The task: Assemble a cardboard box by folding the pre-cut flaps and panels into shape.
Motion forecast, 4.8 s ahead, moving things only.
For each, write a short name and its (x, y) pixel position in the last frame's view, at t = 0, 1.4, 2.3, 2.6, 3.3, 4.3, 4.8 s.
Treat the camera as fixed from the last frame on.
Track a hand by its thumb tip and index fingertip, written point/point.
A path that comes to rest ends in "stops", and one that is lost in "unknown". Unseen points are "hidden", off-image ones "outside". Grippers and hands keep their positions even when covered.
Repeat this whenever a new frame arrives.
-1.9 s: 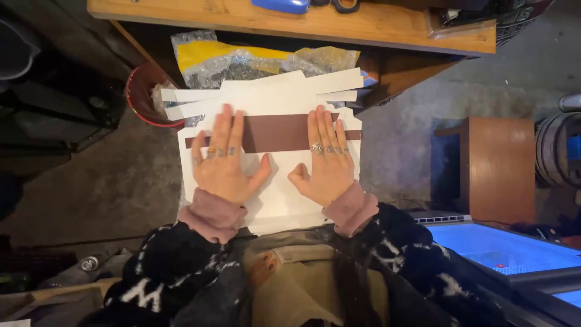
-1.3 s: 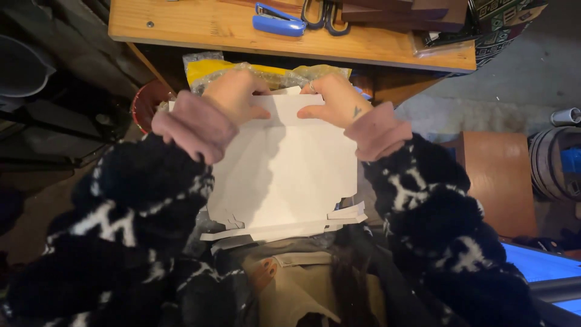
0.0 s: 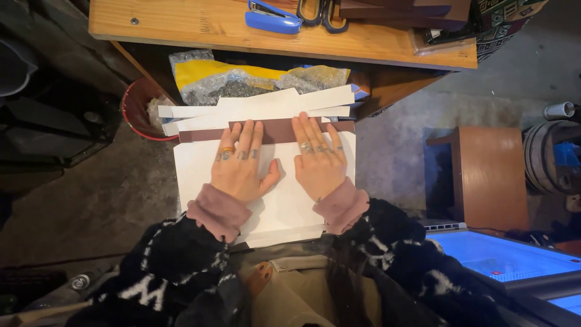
left hand: (274, 161)/(261, 122) (261, 110)/(262, 112) (265, 151)/(262, 121) (264, 147)/(245, 119) (267, 134)/(271, 134) (275, 120)/(235, 100) (261, 129)/(231, 105)
right hand: (308, 146)/(294, 119) (286, 112)/(287, 113) (301, 146)/(297, 113) (300, 144)/(305, 110) (288, 134)/(289, 134) (285, 123)/(323, 98) (303, 123)/(344, 93)

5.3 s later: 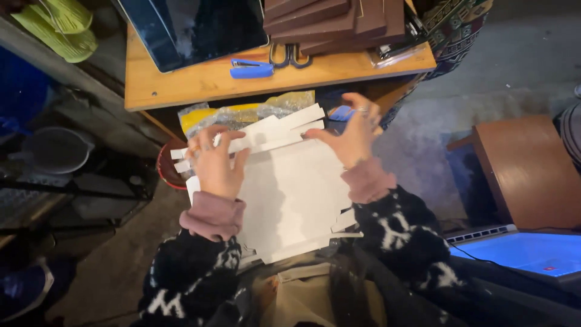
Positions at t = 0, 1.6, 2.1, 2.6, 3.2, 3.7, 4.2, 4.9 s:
white and brown cardboard box blank: (289, 196) hidden hidden (281, 156) (277, 156) (279, 163) stops

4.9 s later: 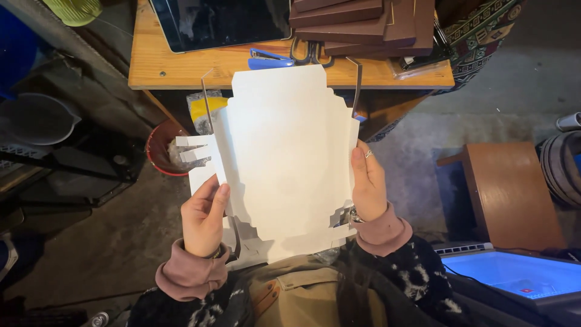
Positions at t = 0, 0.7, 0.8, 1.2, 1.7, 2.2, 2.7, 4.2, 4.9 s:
white and brown cardboard box blank: (288, 160) (282, 178) (282, 179) (281, 186) (283, 194) (282, 197) (280, 194) (282, 189) (283, 196)
left hand: (221, 189)/(225, 176) (253, 160)/(235, 116) (253, 164)/(237, 114) (256, 160)/(252, 119) (251, 140)/(254, 143) (265, 176)/(267, 153) (274, 184)/(270, 146) (262, 135)/(260, 130) (261, 143)/(262, 145)
right hand: (360, 148)/(344, 132) (295, 143)/(297, 108) (295, 146)/(295, 107) (297, 150)/(297, 126) (298, 148)/(296, 140) (296, 169)/(287, 155) (291, 169)/(272, 148) (290, 138)/(295, 127) (291, 135)/(295, 142)

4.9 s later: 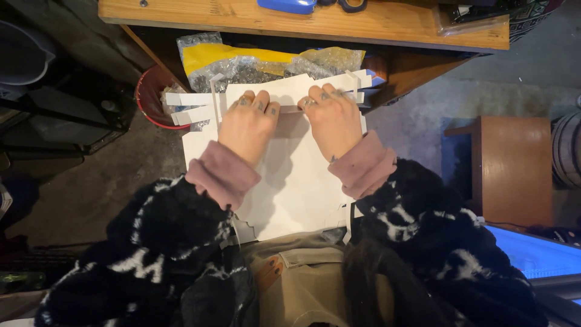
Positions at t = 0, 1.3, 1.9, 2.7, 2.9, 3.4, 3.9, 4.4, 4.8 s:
left hand: (269, 108)/(270, 111) (268, 109)/(269, 92) (285, 145)/(278, 109) (275, 96)/(278, 88) (270, 90)/(274, 89) (275, 99)/(276, 99) (276, 140)/(276, 99) (276, 130)/(273, 95) (282, 114)/(287, 113)
right hand: (305, 102)/(309, 111) (309, 106)/(309, 94) (299, 125)/(293, 108) (300, 98)/(303, 90) (299, 91)/(304, 83) (298, 94)/(302, 98) (315, 124)/(299, 99) (319, 126)/(307, 97) (295, 115)/(295, 111)

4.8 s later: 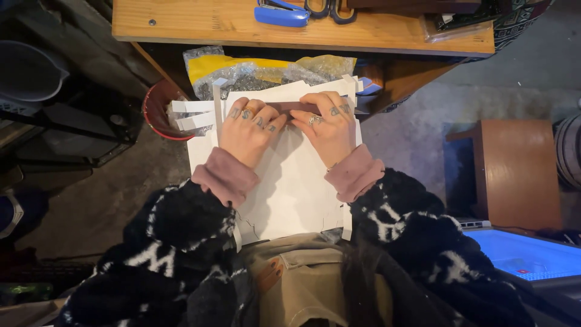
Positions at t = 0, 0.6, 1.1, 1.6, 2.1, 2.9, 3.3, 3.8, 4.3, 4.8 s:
white and brown cardboard box blank: (289, 171) (290, 169) (289, 170) (290, 170) (298, 171) (324, 81) (330, 99) (333, 123) (324, 116) (313, 142)
left hand: (280, 118)/(284, 116) (280, 111)/(281, 110) (281, 109)/(264, 89) (265, 110)/(247, 95) (276, 120)/(275, 83) (235, 46)/(235, 44) (244, 84)/(228, 67) (255, 84)/(240, 64) (217, 125)/(232, 104) (243, 86)/outside
right hand: (292, 117)/(291, 114) (291, 107)/(291, 110) (288, 106)/(315, 83) (309, 104)/(346, 75) (341, 81)/(378, 66) (508, 118)/(500, 102) (390, 158)/(402, 153) (359, 182)/(365, 179) (389, 127)/(399, 125) (355, 88)/(368, 78)

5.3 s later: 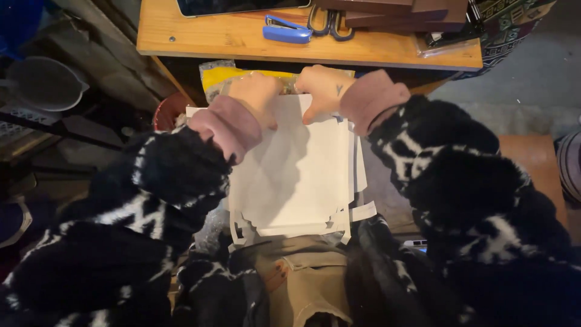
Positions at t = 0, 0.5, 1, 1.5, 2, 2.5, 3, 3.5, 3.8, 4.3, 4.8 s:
white and brown cardboard box blank: (289, 165) (290, 180) (288, 173) (290, 168) (290, 168) (290, 172) stops
left hand: (272, 131)/(279, 97) (279, 132)/(282, 132) (282, 177)/(284, 134) (278, 171)/(277, 121) (275, 168)/(268, 116) (276, 167)/(273, 123) (276, 126)/(271, 118) (277, 121)/(275, 110) (280, 118)/(278, 122) (284, 154)/(281, 122) (285, 160)/(281, 122)
right hand: (307, 123)/(306, 105) (295, 129)/(297, 132) (303, 153)/(290, 125) (306, 165)/(295, 122) (308, 164)/(295, 119) (312, 166)/(307, 117) (307, 121)/(313, 114) (305, 117)/(315, 108) (301, 117)/(306, 121) (305, 142)/(298, 122) (307, 140)/(291, 119)

